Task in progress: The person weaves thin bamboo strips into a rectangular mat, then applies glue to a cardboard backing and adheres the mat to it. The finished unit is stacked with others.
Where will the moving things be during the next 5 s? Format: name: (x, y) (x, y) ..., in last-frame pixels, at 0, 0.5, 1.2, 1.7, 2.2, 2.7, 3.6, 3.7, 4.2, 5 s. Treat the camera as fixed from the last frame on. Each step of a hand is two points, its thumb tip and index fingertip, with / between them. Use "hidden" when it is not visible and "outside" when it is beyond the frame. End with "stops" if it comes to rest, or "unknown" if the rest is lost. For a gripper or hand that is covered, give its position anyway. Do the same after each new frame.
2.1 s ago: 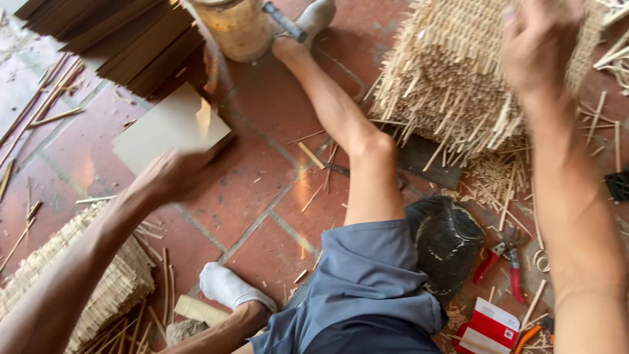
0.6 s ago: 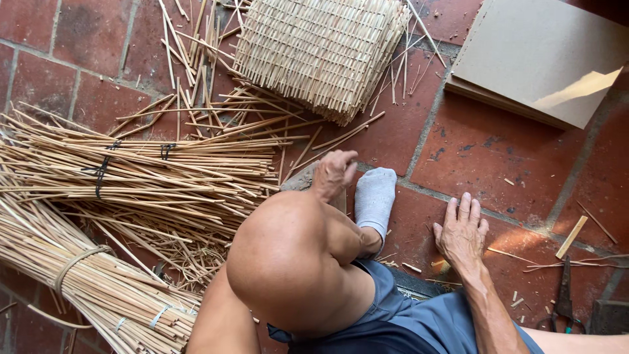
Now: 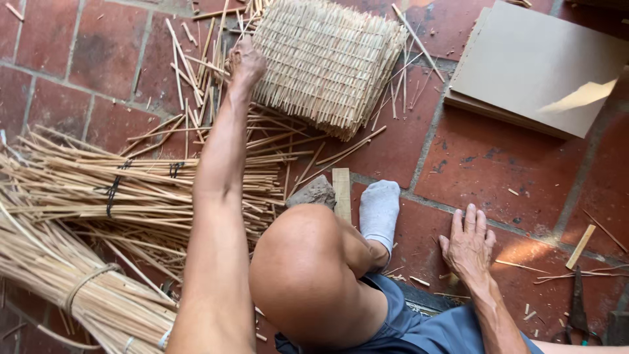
woven bamboo mat: (322, 61) (318, 65) (420, 100) (445, 209) (451, 202) (445, 218) (449, 223) (449, 223) (453, 224) (457, 226)
short flat bamboo stick: (581, 246) (581, 246) (581, 246) (574, 258) (567, 257) (528, 210) (506, 205) (506, 205) (495, 196) (501, 200)
left hand: (318, 214)/(326, 204) (284, 41)/(279, 30) (359, 125)/(365, 109) (383, 216)/(403, 213) (463, 249)/(477, 209) (466, 281)/(495, 250) (469, 282)/(490, 248) (471, 283)/(491, 249) (468, 276)/(488, 243) (468, 275)/(486, 237)
right hand: (442, 240)/(459, 211) (434, 243)/(455, 214) (494, 224)/(477, 214) (575, 266)/(589, 270) (556, 247)/(575, 252) (529, 204)/(523, 199) (506, 198)/(502, 192) (507, 195)/(501, 190) (494, 185)/(490, 179) (503, 187)/(493, 182)

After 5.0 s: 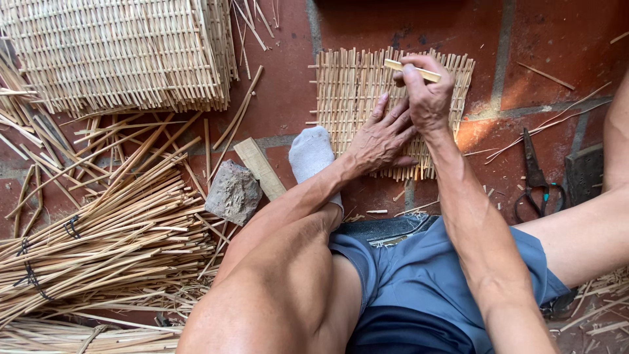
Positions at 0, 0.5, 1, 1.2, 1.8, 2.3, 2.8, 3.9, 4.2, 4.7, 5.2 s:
short flat bamboo stick: (412, 71) (384, 63) (371, 68) (371, 70) (395, 57) (416, 62) (407, 71) (397, 71) (395, 76) (393, 75) (379, 70)
left hand: (415, 162)/(419, 114) (410, 157)/(411, 113) (403, 137)/(413, 106) (401, 139)/(412, 109) (412, 157)/(417, 109) (413, 155)/(420, 109) (409, 157)/(416, 111) (410, 155)/(411, 109) (412, 156)/(412, 110) (411, 154)/(410, 111) (399, 133)/(409, 110)
right hand: (407, 55)/(395, 54) (381, 57)/(375, 56) (369, 60)/(362, 58) (366, 58)/(360, 61) (388, 48)/(383, 49) (409, 45)/(401, 47) (404, 67)/(398, 68) (392, 64)/(386, 58) (391, 66)/(387, 67) (385, 65)/(379, 65) (372, 57)/(364, 54)

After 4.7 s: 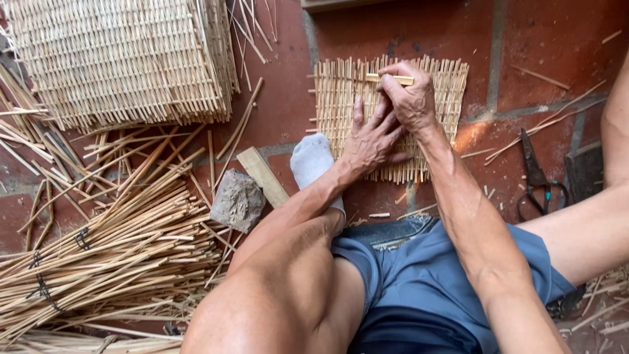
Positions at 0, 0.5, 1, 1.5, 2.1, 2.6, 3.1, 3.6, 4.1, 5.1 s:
woven bamboo mat: (388, 120) (390, 118) (391, 118) (391, 119) (393, 117) (391, 118) (391, 119) (381, 121) (377, 125) (376, 123)
short flat bamboo stick: (389, 80) (376, 76) (370, 78) (356, 78) (353, 76) (369, 66) (353, 80) (398, 70) (471, 83) (479, 90)
left hand: (412, 156)/(409, 113) (399, 136)/(407, 113) (389, 137)/(402, 117) (406, 145)/(410, 110) (406, 140)/(418, 116) (399, 137)/(415, 113) (403, 133)/(415, 111) (404, 156)/(403, 122) (431, 169)/(446, 122) (431, 169)/(444, 123)
right hand: (381, 70)/(375, 70) (368, 63)/(361, 61) (364, 71)/(358, 71) (351, 72)/(344, 68) (346, 73)/(342, 68) (358, 52)/(349, 48) (346, 70)/(338, 68) (392, 62)/(389, 60) (462, 74)/(459, 70) (478, 78)/(471, 82)

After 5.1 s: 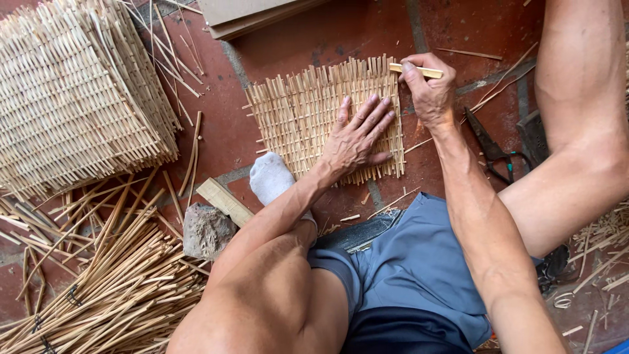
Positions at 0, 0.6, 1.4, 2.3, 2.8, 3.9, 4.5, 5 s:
woven bamboo mat: (327, 123) (329, 124) (331, 122) (317, 99) (317, 100) (323, 102) (325, 101) (328, 101)
short flat bamboo stick: (416, 71) (372, 76) (367, 71) (396, 151) (394, 150) (364, 164) (345, 169) (337, 171)
left hand: (391, 157)/(392, 109) (391, 154)/(387, 113) (394, 153)/(392, 107) (380, 110)/(387, 79) (379, 114)/(385, 83) (354, 124)/(352, 84) (331, 118)/(323, 79) (335, 120)/(328, 82)
right hand: (411, 59)/(407, 64) (365, 69)/(363, 70) (358, 59)/(357, 61) (398, 157)/(400, 155) (393, 150)/(398, 154) (364, 162)/(371, 163) (351, 171)/(360, 172) (340, 171)/(348, 172)

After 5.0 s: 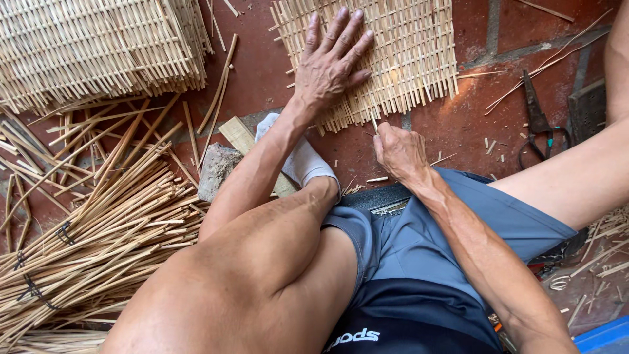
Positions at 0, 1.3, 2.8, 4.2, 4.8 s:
short flat bamboo stick: (375, 125) (346, 128) (406, 157) stops
left hand: (373, 73)/(374, 27) (363, 78)/(354, 19) (318, 116)/(306, 88) (312, 116)/(302, 89) (312, 112)/(305, 85)
right hand: (372, 129)/(381, 131) (342, 132)/(349, 134) outside outside outside

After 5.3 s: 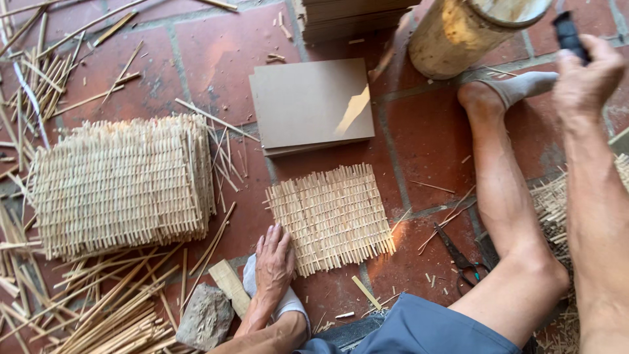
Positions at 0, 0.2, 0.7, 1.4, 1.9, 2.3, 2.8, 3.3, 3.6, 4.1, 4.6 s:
glue roller with black handle: (564, 25) (563, 24) (559, 21) (554, 17) (589, 1) (568, 13) (381, 106) (334, 89) (371, 82) (375, 72) hidden
left hand: (291, 249)/(287, 233) (291, 246)/(286, 229) (288, 244)/(285, 229) (286, 247)/(285, 231) (288, 247)/(285, 231) (288, 246)/(286, 230) (290, 245)/(287, 230) (289, 246)/(287, 232) (279, 227)/(280, 215) (292, 172)/(279, 145) (277, 170)/(278, 145)
right hand: (564, 61)/(568, 46) (523, 72)/(526, 61) (467, 69)/(469, 61) (562, 59)/(571, 37) (592, 42)/(603, 21) (544, 52)/(547, 35) (417, 130)/(414, 118) (363, 95)/(362, 81) (396, 87)/(400, 75) (389, 77)/(393, 66) unknown

